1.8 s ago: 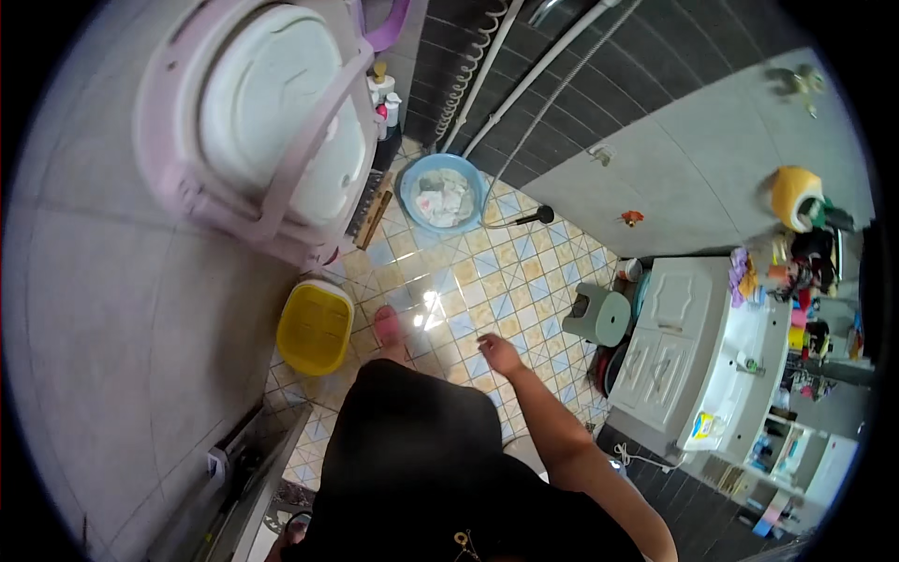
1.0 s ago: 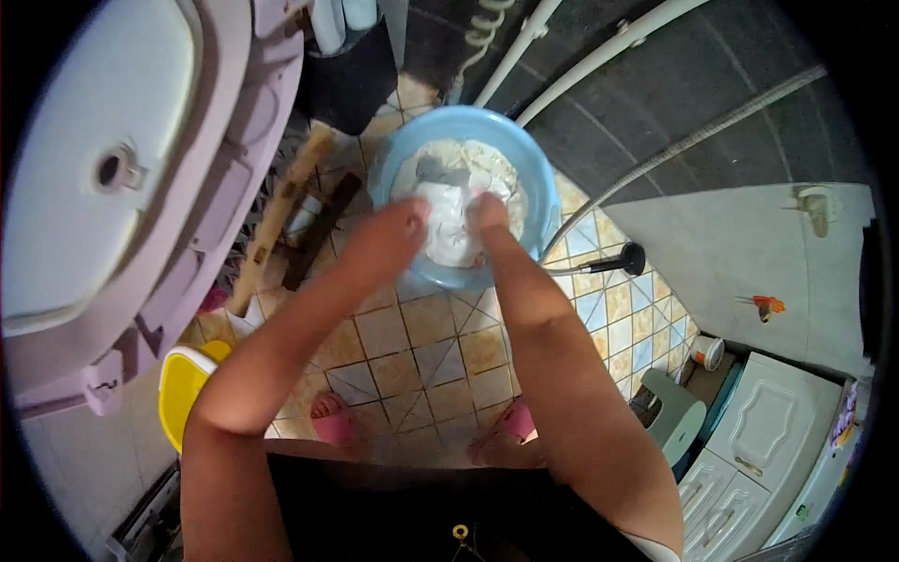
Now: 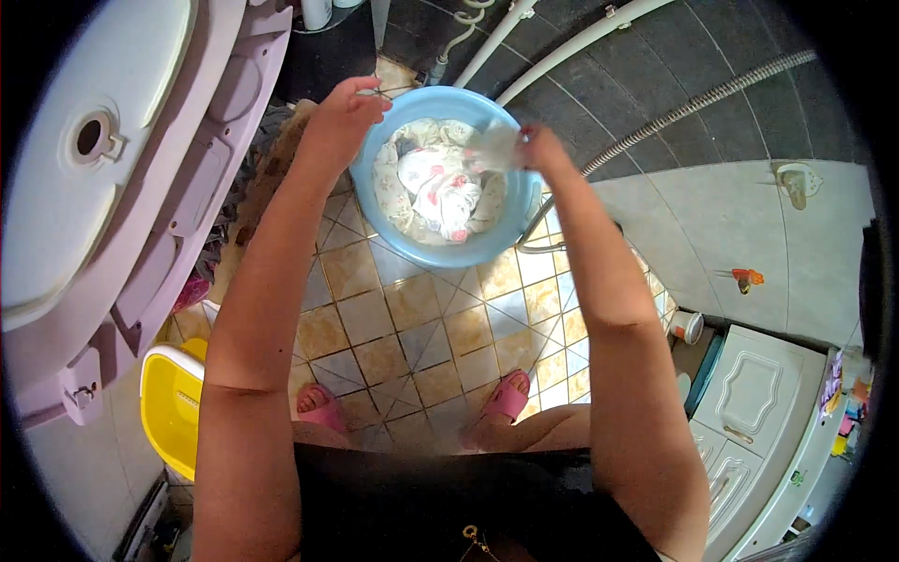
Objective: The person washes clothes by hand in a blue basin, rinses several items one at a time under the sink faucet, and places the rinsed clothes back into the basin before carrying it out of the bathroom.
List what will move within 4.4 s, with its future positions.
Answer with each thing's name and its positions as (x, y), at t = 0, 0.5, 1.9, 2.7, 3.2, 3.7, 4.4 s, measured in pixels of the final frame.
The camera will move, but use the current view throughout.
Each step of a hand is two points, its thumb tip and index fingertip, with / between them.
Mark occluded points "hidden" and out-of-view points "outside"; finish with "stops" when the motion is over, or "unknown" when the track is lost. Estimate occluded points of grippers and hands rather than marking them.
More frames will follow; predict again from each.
white garment with pink prints: (447, 183) (439, 185) (455, 189) (421, 168) (402, 155) (411, 121) (402, 190)
left hand: (380, 104)/(377, 85) (384, 144)/(379, 130) (452, 135)/(431, 72) (424, 83)/(472, 1) (439, 85)/outside (315, 55)/outside (359, 150)/(369, 97)
right hand: (511, 142)/(516, 138) (473, 202)/(476, 197) (473, 128)/(474, 131) (416, 153)/(418, 123) (393, 143)/(388, 137) (518, 91)/(511, 105) (449, 185)/(454, 183)

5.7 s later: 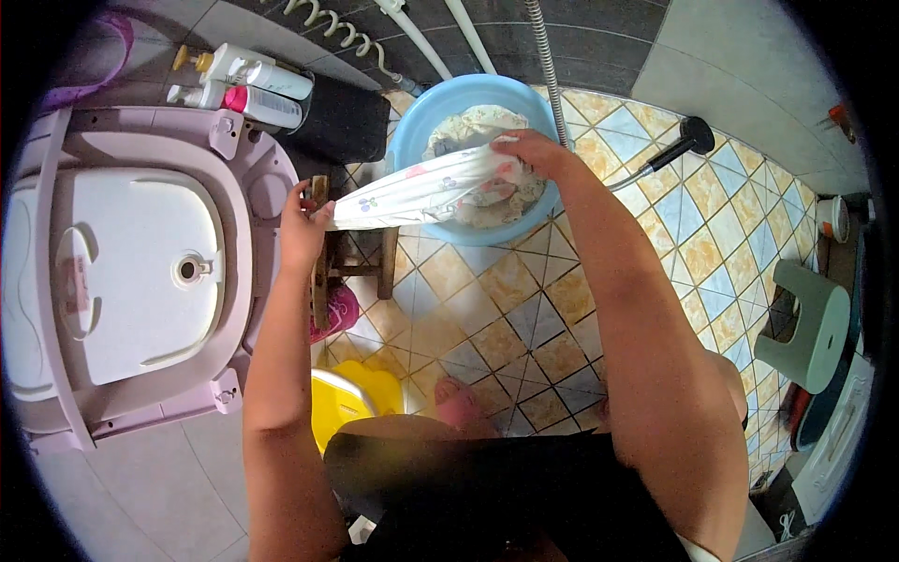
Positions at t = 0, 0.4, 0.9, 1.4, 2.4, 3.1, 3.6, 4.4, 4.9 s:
white garment with pink prints: (428, 190) (428, 170) (433, 165) (429, 162) (350, 105) (402, 122) (461, 145) (439, 144) (411, 116)
left hand: (330, 205)/(306, 184) (323, 207)/(300, 188) (324, 199)/(295, 181) (335, 163)/(300, 144) (136, 70)/(113, 64) (237, 88)/(207, 73) (390, 151)/(374, 120) (421, 181)/(389, 162) (379, 149)/(334, 138)
right hand: (490, 142)/(485, 145) (492, 102)/(487, 109) (498, 85)/(491, 94) (496, 103)/(496, 86) (410, 31)/(409, 27) (469, 50)/(470, 45) (495, 185)/(492, 175) (457, 103)/(447, 106) (389, 19)/(391, 33)

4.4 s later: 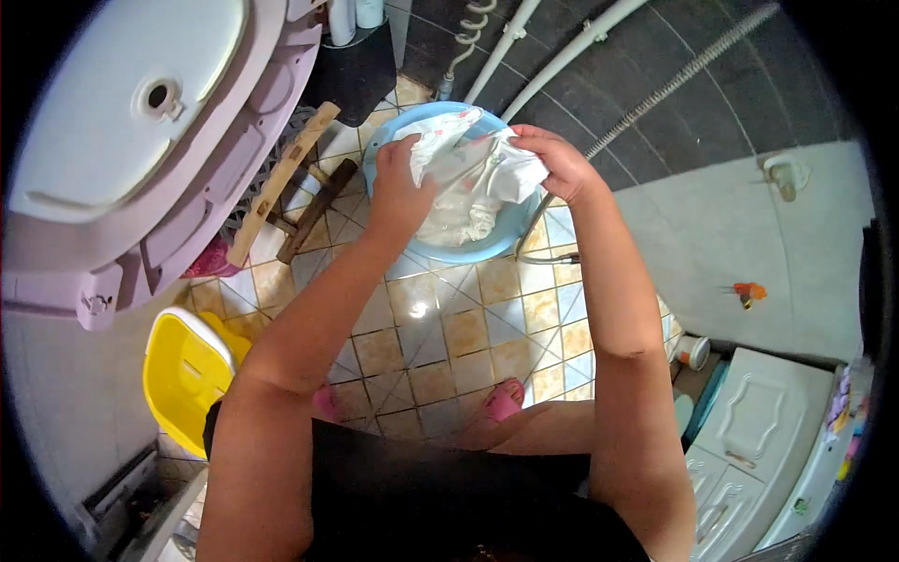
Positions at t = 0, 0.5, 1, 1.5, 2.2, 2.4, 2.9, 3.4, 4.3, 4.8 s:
white garment with pink prints: (471, 157) (492, 127) (482, 96) (483, 62) (474, 92) (480, 95) (484, 90) (449, 174) (423, 237) (436, 187)
left hand: (429, 175)/(415, 140) (431, 127)/(403, 87) (481, 67)/outside (428, 38)/outside (435, 88)/(398, 27) (428, 95)/(393, 37) (417, 78)/(378, 31) (417, 196)/(413, 148) (375, 282)/(387, 259) (387, 220)/(382, 180)
right hand: (512, 140)/(499, 136) (561, 63)/(545, 69) outside outside (639, 0)/(632, 6) (658, 6)/(650, 12) (662, 13)/(649, 13) (544, 158)/(546, 152) (437, 397)/(416, 387) (488, 198)/(491, 190)

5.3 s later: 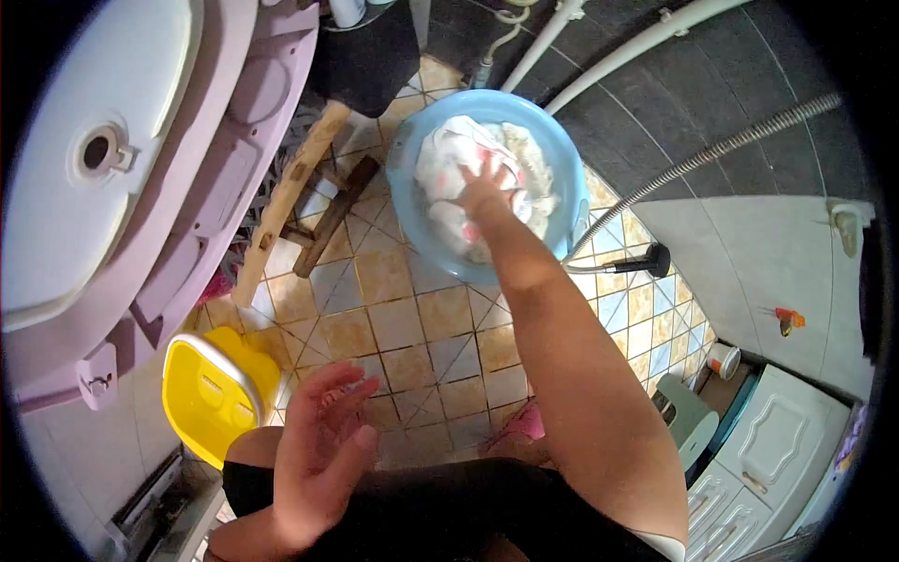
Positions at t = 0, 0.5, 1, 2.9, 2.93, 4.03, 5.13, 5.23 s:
blue plastic basin: (486, 187) (486, 187) (486, 187) (486, 187) (486, 187) (477, 180) outside outside
white garment with pink prints: (461, 171) (560, 179) (668, 127) (514, 163) (513, 164) (503, 183) (676, 558) (757, 558)
cream patterned garment: (528, 176) (484, 221) (528, 183) (498, 208) (500, 209) (459, 211) outside outside
left hand: (377, 443)/(347, 366) (376, 430)/(359, 361) (377, 417)/(367, 348) (393, 406)/(390, 350) (390, 404)/(389, 351) (416, 233)/(405, 236) outside unknown
right hand: (442, 206)/(458, 160) (573, 173)/(582, 147) (696, 125)/(696, 84) (515, 164)/(520, 152) (504, 171)/(511, 154) (553, 161)/(571, 137) (761, 527)/(737, 506) unknown

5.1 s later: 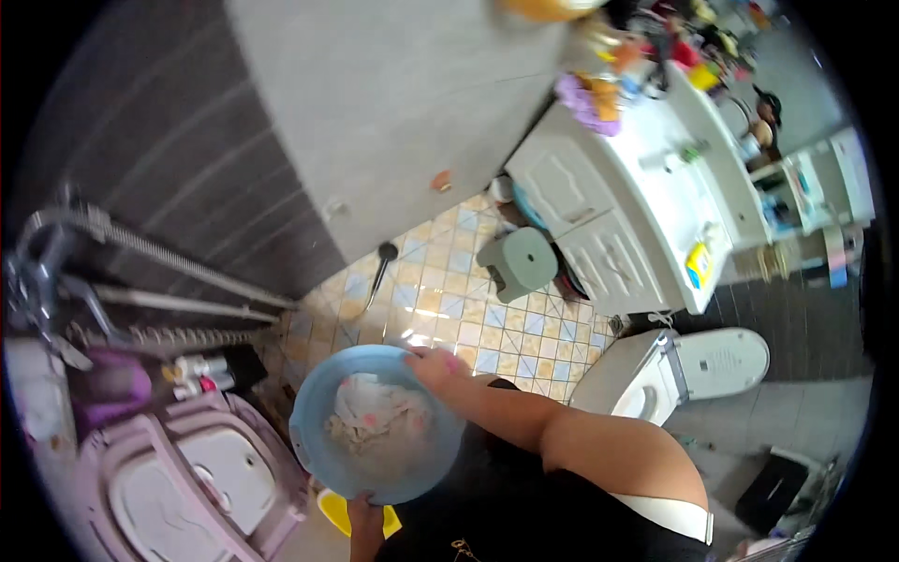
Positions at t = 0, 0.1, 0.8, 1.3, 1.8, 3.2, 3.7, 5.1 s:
blue plastic basin: (379, 423) (405, 401) (648, 198) (667, 186) (662, 188) (662, 189) (659, 190) (657, 196)
white garment with pink prints: (368, 402) (401, 373) (660, 188) (655, 192) (646, 182) (665, 191) (642, 170) (633, 176)
cream patterned garment: (385, 440) (400, 418) (637, 215) (648, 189) (620, 196) (635, 204) (633, 209) (631, 224)
orange garment: (601, 97) (601, 97) (601, 97) (601, 97) (601, 97) (745, 123) (675, 174) (663, 196)
left hand: (372, 496)/(370, 488) (374, 480)/(373, 475) (611, 210)/(594, 191) (646, 189)/(633, 174) (649, 198)/(629, 183) (647, 213)/(605, 191) (642, 218)/(603, 195) (633, 222)/(591, 201)
right hand: (406, 358)/(410, 352) (453, 334)/(453, 332) (686, 187)/(677, 191) (654, 188)/(662, 176) (641, 209)/(630, 181) (762, 121)/(757, 115) (661, 184)/(661, 168) (636, 196)/(635, 183)

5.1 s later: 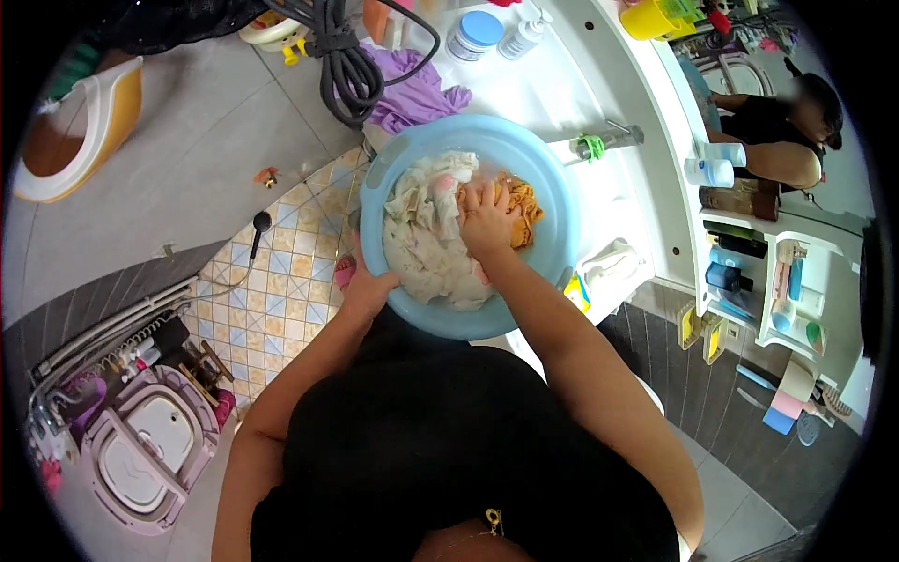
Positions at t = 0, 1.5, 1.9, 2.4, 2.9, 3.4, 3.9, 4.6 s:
blue plastic basin: (469, 226) (480, 214) (472, 218) (473, 210) (468, 216) (466, 212) (473, 211) (473, 203)
white garment with pink prints: (441, 190) (465, 175) (454, 176) (440, 173) (440, 171) (431, 176) (442, 169) (456, 162)
cream patterned garment: (428, 257) (440, 241) (430, 245) (435, 246) (434, 249) (450, 251) (444, 249) (452, 235)
orange garment: (508, 211) (521, 208) (489, 226) (502, 205) (516, 194) (510, 190) (521, 211) (513, 192)
left hand: (397, 276)/(361, 234) (415, 262)/(361, 223) (401, 268)/(352, 227) (404, 263)/(357, 224) (400, 266)/(352, 227) (402, 266)/(360, 230) (415, 264)/(377, 218) (416, 256)/(375, 215)
right hand: (461, 207)/(468, 185) (537, 226)/(541, 205) (479, 202)/(501, 175) (519, 193)/(522, 176) (470, 192)/(476, 183) (546, 180)/(544, 184) (467, 186)/(487, 174) (505, 200)/(522, 173)

